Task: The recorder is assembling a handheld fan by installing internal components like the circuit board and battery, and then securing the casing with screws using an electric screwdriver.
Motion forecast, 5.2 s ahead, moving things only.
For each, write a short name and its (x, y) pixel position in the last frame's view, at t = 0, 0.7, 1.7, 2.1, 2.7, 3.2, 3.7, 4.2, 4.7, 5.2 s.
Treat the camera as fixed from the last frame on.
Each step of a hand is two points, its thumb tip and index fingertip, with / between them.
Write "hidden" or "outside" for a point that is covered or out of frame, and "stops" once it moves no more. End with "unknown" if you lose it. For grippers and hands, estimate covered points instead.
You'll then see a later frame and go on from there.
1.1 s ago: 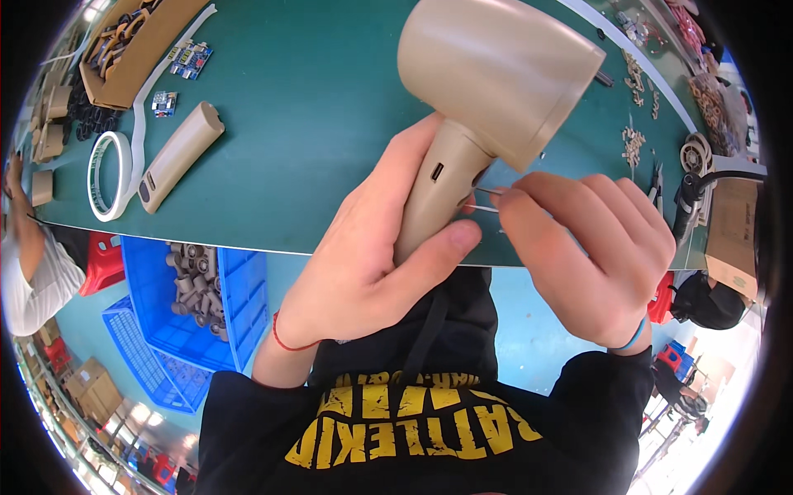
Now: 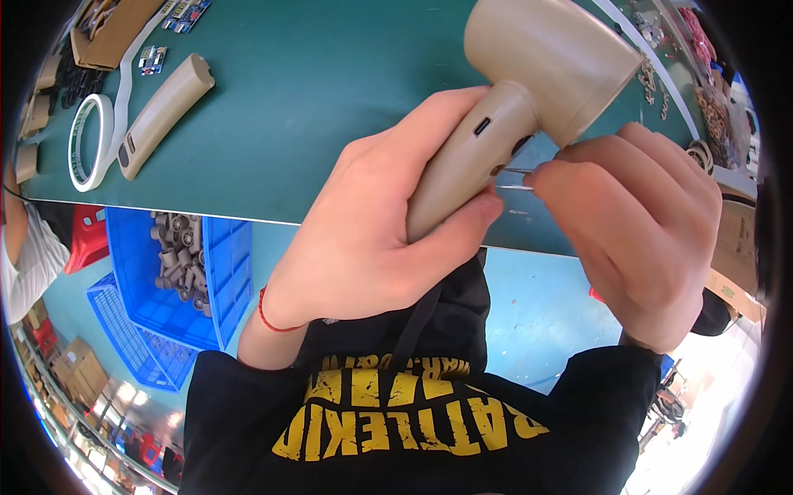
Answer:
beige handheld fan: (515, 101) (516, 107) (509, 108) (508, 109) (507, 111) (507, 114) (504, 114) (500, 114) (494, 123) (433, 92)
metal tweezers: (528, 179) (521, 182) (524, 181) (523, 183) (524, 185) (525, 187) (523, 189) (520, 187) (632, 187) (613, 130)
left hand: (472, 220)/(494, 105) (475, 229)/(495, 111) (475, 224)/(491, 108) (475, 225)/(489, 109) (478, 224)/(486, 108) (476, 228)/(491, 111) (474, 226)/(489, 107) (476, 218)/(491, 109) (474, 220)/(486, 126) (445, 189)/(447, 98)
right hand: (551, 194)/(554, 177) (545, 209)/(545, 179) (557, 209)/(561, 187) (556, 211)/(563, 193) (557, 215)/(568, 198) (560, 221)/(565, 204) (560, 214)/(562, 195) (562, 223)/(564, 205) (618, 178)/(623, 167) (612, 133)/(617, 104)

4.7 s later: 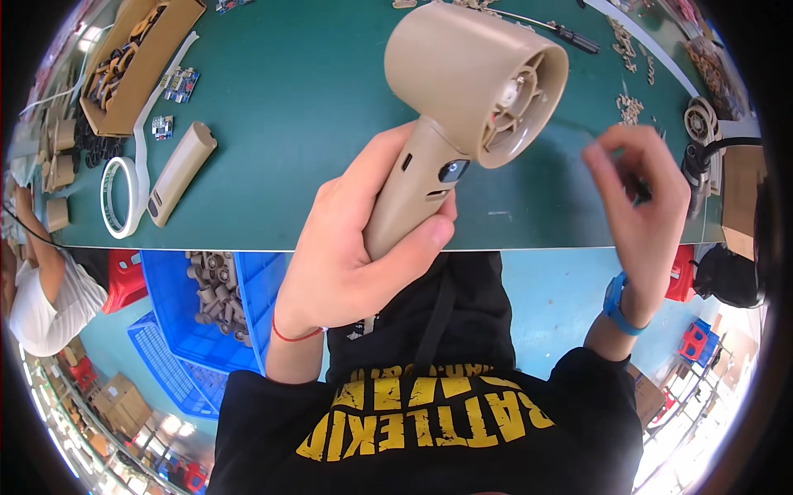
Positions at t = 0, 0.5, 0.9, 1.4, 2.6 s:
beige handheld fan: (446, 136) (376, 126) (376, 120) (393, 119) (400, 119)
metal tweezers: (617, 163) (591, 110) (598, 114) (611, 125) (611, 125)
small beige plastic button: hidden (529, 50) (530, 50) (441, 167) (430, 161)
left hand: (443, 228)/(442, 140) (392, 207)/(398, 125) (391, 190)/(404, 116) (413, 196)/(408, 115) (423, 220)/(409, 119)
right hand: (600, 158)/(602, 145) (591, 113)/(589, 82) (548, 57)/(547, 43) (458, 184)/(463, 151) (450, 179)/(462, 161)

